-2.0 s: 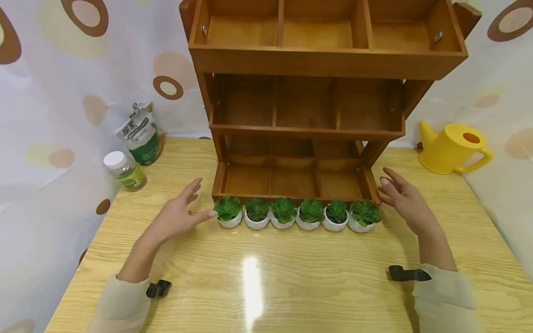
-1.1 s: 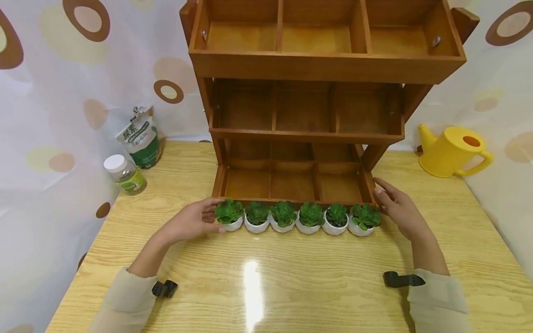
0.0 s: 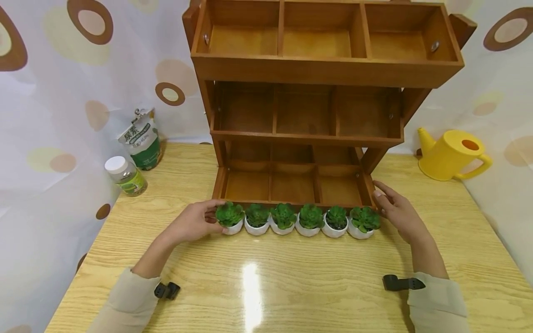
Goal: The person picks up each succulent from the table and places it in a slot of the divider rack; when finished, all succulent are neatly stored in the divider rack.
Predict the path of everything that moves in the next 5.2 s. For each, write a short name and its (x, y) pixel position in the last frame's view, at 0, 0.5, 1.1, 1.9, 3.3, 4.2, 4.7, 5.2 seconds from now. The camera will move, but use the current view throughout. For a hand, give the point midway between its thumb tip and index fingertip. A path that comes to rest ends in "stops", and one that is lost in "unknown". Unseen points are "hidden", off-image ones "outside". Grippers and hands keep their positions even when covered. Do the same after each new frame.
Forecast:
succulent in white pot: (231, 218) (227, 205) (233, 182) (249, 179) stops
left hand: (236, 214) (231, 202) (235, 180) (251, 177) (255, 179) (244, 175) (244, 194) (251, 216)

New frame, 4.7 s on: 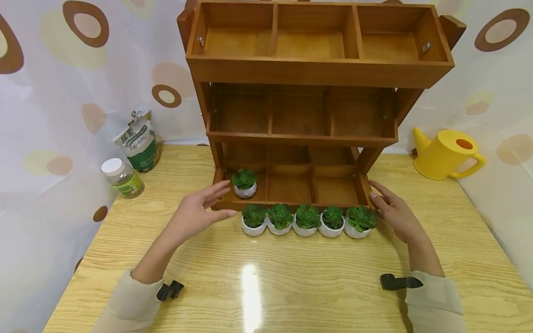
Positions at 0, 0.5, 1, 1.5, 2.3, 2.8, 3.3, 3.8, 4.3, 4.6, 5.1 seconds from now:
succulent in white pot: (254, 220) (254, 220) (254, 220) (254, 221) (250, 220) (252, 210) (256, 200) (266, 192) (275, 187) (280, 184) (288, 180)
left hand: (241, 195) (248, 216) (256, 217) (260, 216) (258, 215) (258, 206) (261, 198) (271, 191) (280, 186) (285, 182) (293, 178)

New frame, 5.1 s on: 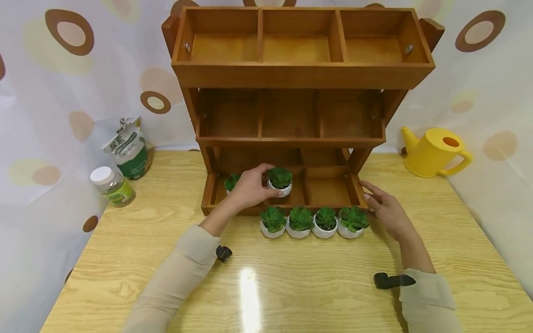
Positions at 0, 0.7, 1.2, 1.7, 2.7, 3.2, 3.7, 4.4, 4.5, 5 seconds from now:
succulent in white pot: (280, 182) (292, 187) (289, 188) stops
left hand: (285, 180) (295, 184) (293, 182) (290, 182) (264, 216) (272, 217) (276, 219) stops

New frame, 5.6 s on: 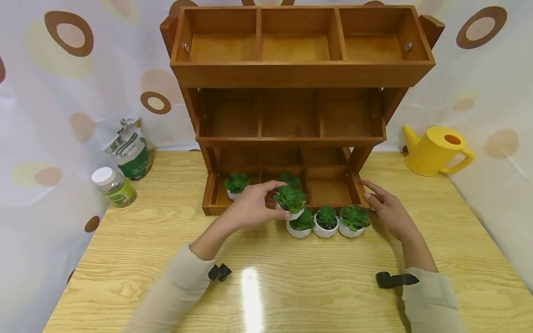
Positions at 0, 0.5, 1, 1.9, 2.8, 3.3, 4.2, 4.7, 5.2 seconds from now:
succulent in white pot: (291, 203) (310, 192) (323, 187) (335, 181) (339, 186) stops
left hand: (295, 199) (313, 190) (327, 184) (338, 179) (342, 183) (336, 176) (300, 210) (298, 222) (300, 221)

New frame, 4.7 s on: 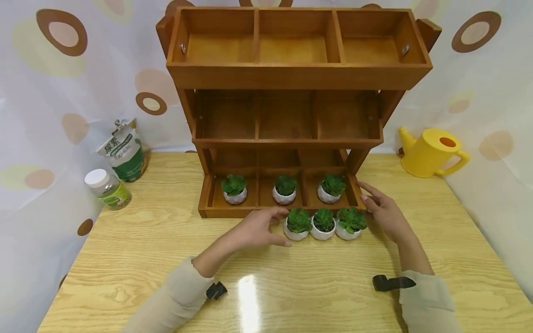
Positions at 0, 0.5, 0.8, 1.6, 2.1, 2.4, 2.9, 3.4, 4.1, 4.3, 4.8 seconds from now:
succulent in white pot: (297, 224) (297, 224) (298, 225) (300, 230) (298, 227) (298, 219) (288, 200) (260, 150) (230, 115) stops
left hand: (296, 224) (297, 223) (298, 223) (305, 227) (305, 225) (302, 215) (293, 200) (268, 153) (238, 118) stops

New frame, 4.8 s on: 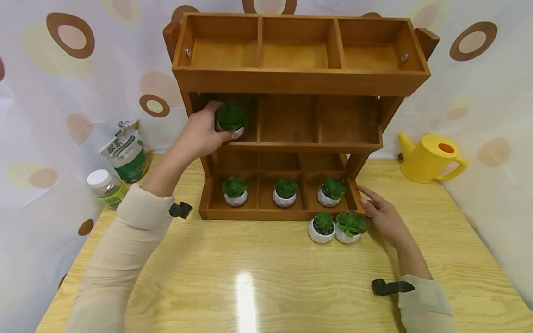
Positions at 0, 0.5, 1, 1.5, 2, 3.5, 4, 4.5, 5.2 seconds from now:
left hand: (237, 123) (240, 125) (236, 128) (265, 169) (303, 212) (326, 225) (330, 227) (328, 228) (321, 217)

